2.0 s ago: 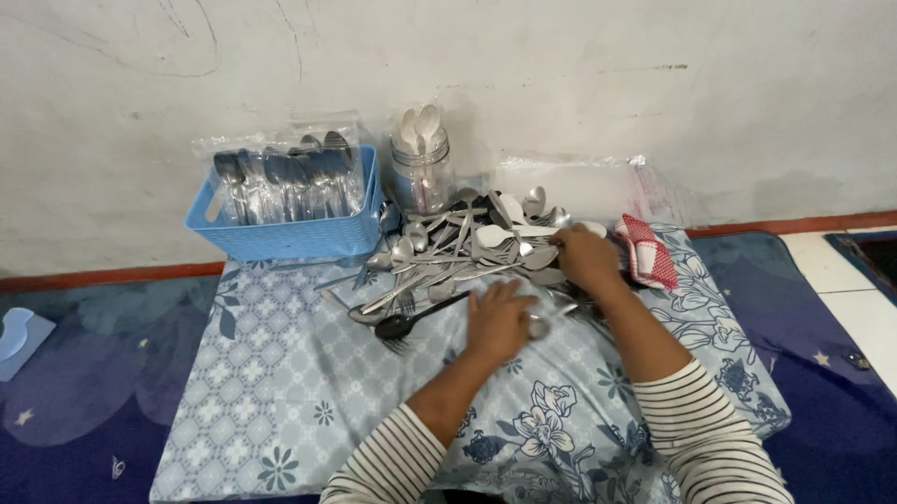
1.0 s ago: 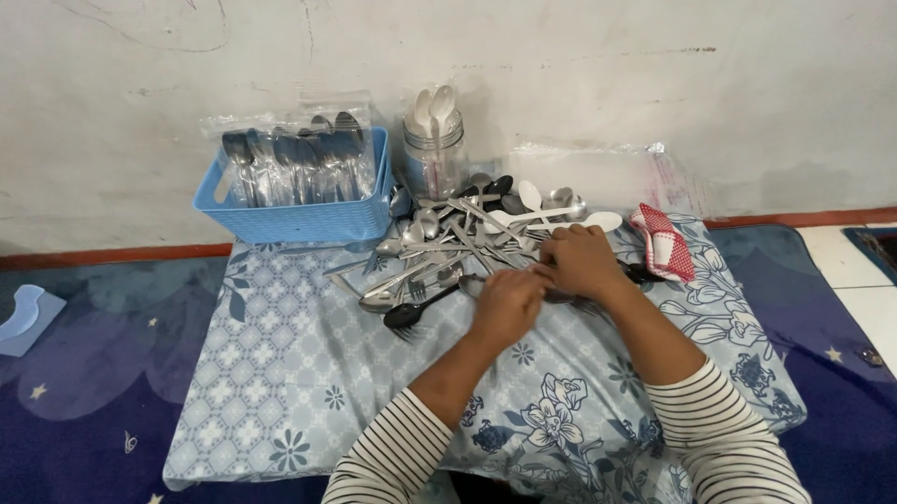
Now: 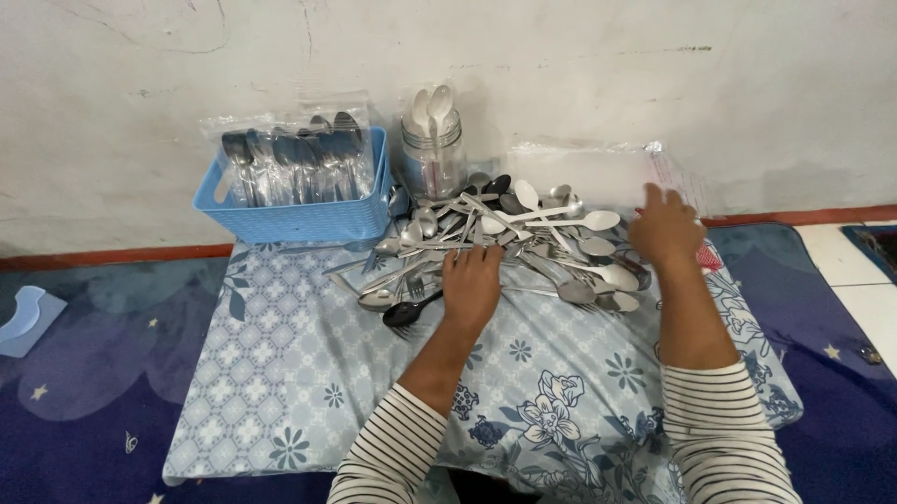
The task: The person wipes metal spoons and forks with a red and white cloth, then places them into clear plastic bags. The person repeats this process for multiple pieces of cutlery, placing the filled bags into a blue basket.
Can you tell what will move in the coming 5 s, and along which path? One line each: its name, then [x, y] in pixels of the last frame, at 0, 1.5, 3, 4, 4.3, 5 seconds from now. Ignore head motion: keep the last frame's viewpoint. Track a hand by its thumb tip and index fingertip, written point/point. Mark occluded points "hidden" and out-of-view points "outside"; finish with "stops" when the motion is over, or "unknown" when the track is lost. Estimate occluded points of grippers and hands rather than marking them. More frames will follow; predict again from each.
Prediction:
red and white checked cloth: [697, 248] [565, 238] [519, 221] [509, 232] stops
bunch of metal spoons: hidden [492, 248] [500, 263] [501, 270] [498, 265] [495, 258]
left hand: [490, 259]/[495, 257] [495, 251]/[494, 241] [504, 267]/[517, 256] [505, 265]/[515, 259] [505, 262]/[516, 259] [500, 259]/[509, 255]
right hand: [636, 223]/[649, 189] [572, 244]/[558, 224] [533, 230]/[517, 219] [525, 244]/[508, 227] stops

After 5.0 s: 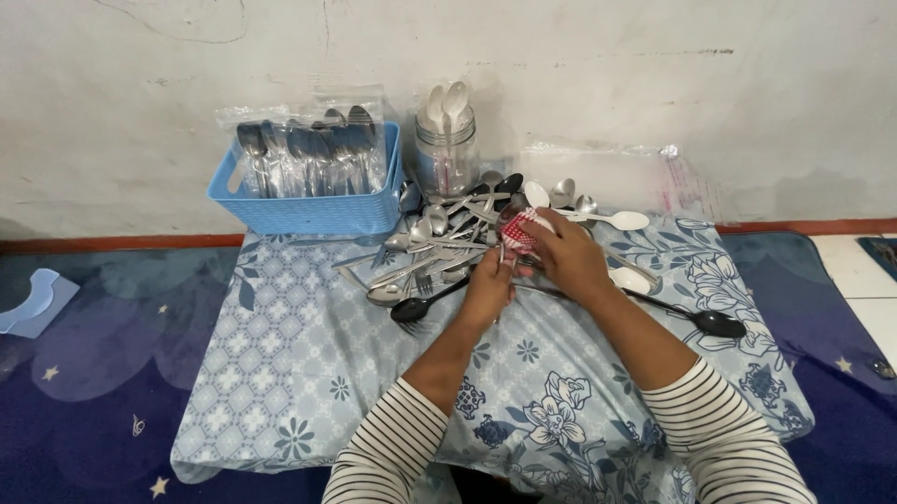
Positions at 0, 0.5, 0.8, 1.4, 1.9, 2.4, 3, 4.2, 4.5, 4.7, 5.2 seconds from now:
red and white checked cloth: [523, 231] [509, 244] [512, 236] [521, 229] [509, 247] [526, 226] [549, 210] [515, 237] [530, 235] [537, 235] [584, 233]
bunch of metal spoons: [505, 258] [506, 270] [505, 265] [503, 256] [511, 266] [512, 257] [518, 241] [503, 263] [511, 255] [519, 231] [560, 221]
left hand: [509, 260]/[519, 255] [514, 269]/[526, 272] [512, 269]/[523, 263] [512, 263]/[517, 251] [515, 268]/[522, 258] [515, 265]/[527, 262] [507, 263]/[520, 252] [512, 259]/[513, 250] [511, 263]/[514, 254] [527, 271]/[528, 258] [568, 290]/[566, 286]
right hand: [538, 241]/[522, 224] [521, 253]/[503, 247] [523, 249]/[507, 235] [540, 239]/[521, 226] [529, 255]/[510, 238] [542, 242]/[530, 217] [563, 226]/[556, 201] [531, 251]/[521, 226] [519, 250]/[533, 215] [515, 250]/[543, 210] [566, 250]/[573, 197]

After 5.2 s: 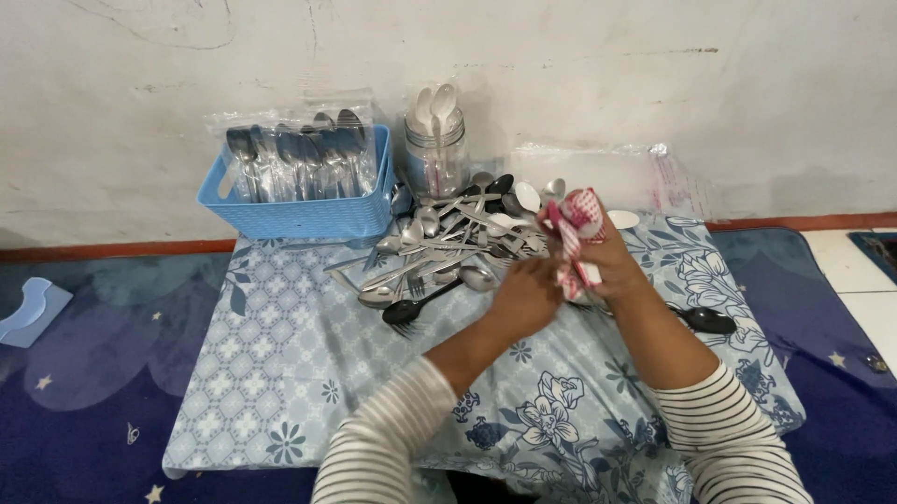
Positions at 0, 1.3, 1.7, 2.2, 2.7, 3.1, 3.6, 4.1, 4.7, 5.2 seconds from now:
red and white checked cloth: [576, 235] [560, 243] [557, 219] [536, 226] [545, 218] [556, 211] [518, 239] [560, 211] [513, 245] [508, 246]
bunch of metal spoons: [552, 224] [542, 235] [550, 281] [525, 256] [525, 256] [536, 260] [516, 265] [538, 261] [516, 260] [512, 266]
black plastic spoon: [699, 318] [613, 230] [581, 206] stops
left hand: [562, 292]/[560, 288] [550, 247]/[554, 222] [556, 276]/[553, 256] [518, 265]/[526, 268] [518, 267]/[525, 270] [525, 275]/[534, 277] [512, 267]/[517, 255] [525, 280]/[536, 275] [516, 273]/[520, 267] [511, 268]/[518, 264]
right hand: [558, 253]/[564, 199] [550, 262]/[551, 206] [541, 240]/[563, 200] [538, 242]/[536, 208] [550, 232]/[553, 205] [556, 226]/[565, 199] [529, 254]/[520, 228] [563, 224]/[571, 197] [519, 251]/[515, 231] [516, 255]/[509, 238]

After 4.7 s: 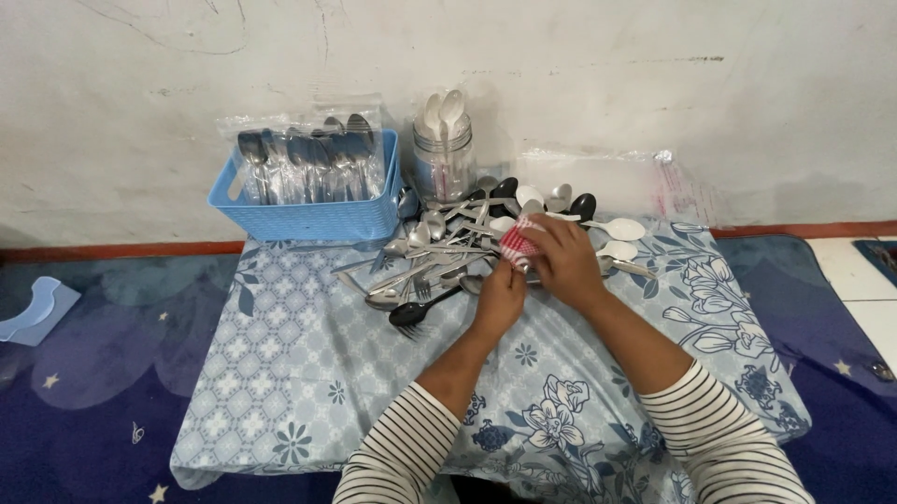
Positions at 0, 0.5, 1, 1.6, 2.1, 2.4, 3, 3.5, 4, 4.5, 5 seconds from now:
red and white checked cloth: [519, 244] [514, 244] [557, 215] [584, 215] [590, 211] [590, 210] [589, 204] [518, 243] [568, 208] [567, 208] [571, 219]
bunch of metal spoons: [521, 259] [517, 265] [537, 258] [549, 245] [548, 253] [555, 252] [524, 229] [518, 231] [508, 231] [512, 236] [542, 236]
left hand: [521, 272]/[525, 266] [516, 267]/[523, 263] [525, 273]/[535, 271] [526, 269]/[542, 271] [523, 260]/[549, 289] [533, 264]/[545, 291] [512, 264]/[519, 249] [508, 262]/[521, 255] [501, 269]/[506, 247] [501, 261]/[509, 253] [530, 275]/[535, 253]
right hand: [525, 250]/[521, 230] [521, 254]/[514, 237] [561, 224]/[566, 204] [569, 225]/[565, 215] [570, 217]/[568, 207] [574, 213]/[575, 206] [579, 214]/[595, 187] [527, 255]/[518, 224] [563, 226]/[574, 191] [561, 224]/[571, 190] [551, 233]/[576, 198]

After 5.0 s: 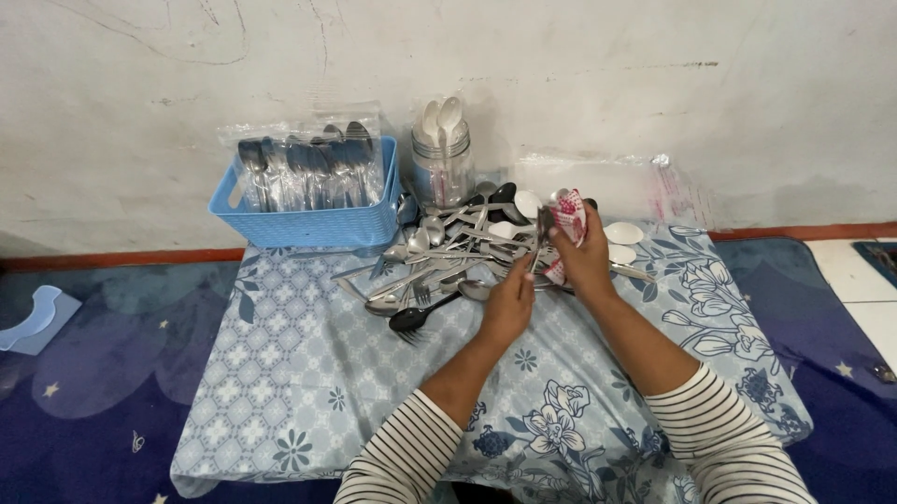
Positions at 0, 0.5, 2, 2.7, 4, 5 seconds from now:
red and white checked cloth: [568, 224] [565, 223] [579, 221] [530, 238] [588, 228] [525, 247]
bunch of metal spoons: [540, 241] [521, 247] [534, 261] [516, 266] [548, 256] [514, 272]
left hand: [528, 280]/[533, 258] [512, 278]/[519, 255] [511, 263]/[524, 260] [521, 274]/[528, 262] [515, 266]/[522, 257] [527, 280]/[534, 262]
right hand: [549, 237]/[572, 203] [557, 237]/[572, 197] [559, 234]/[583, 199] [544, 252]/[530, 221] [573, 235]/[595, 214] [530, 263]/[520, 238]

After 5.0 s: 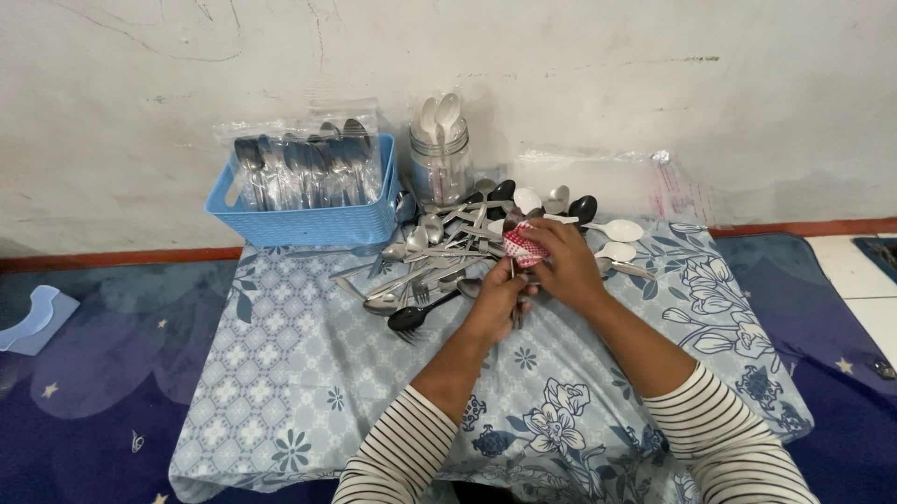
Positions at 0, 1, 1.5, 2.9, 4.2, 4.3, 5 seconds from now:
red and white checked cloth: [524, 244] [530, 232] [513, 256] [515, 246] [681, 249] [681, 249] hidden
bunch of metal spoons: [513, 269] [514, 268] [504, 263] [508, 274] [524, 275] [523, 275] [642, 155]
left hand: [527, 276]/[533, 258] [528, 279]/[531, 258] [518, 278]/[515, 246] [518, 287]/[522, 258] [527, 295]/[537, 276] [533, 294]/[544, 275] [543, 294]/[556, 275]
right hand: [530, 259]/[519, 234] [549, 250]/[530, 217] [526, 269]/[507, 239] [529, 259]/[510, 235] [515, 260]/[530, 277] [517, 265]/[521, 273] [628, 171]/[651, 171]

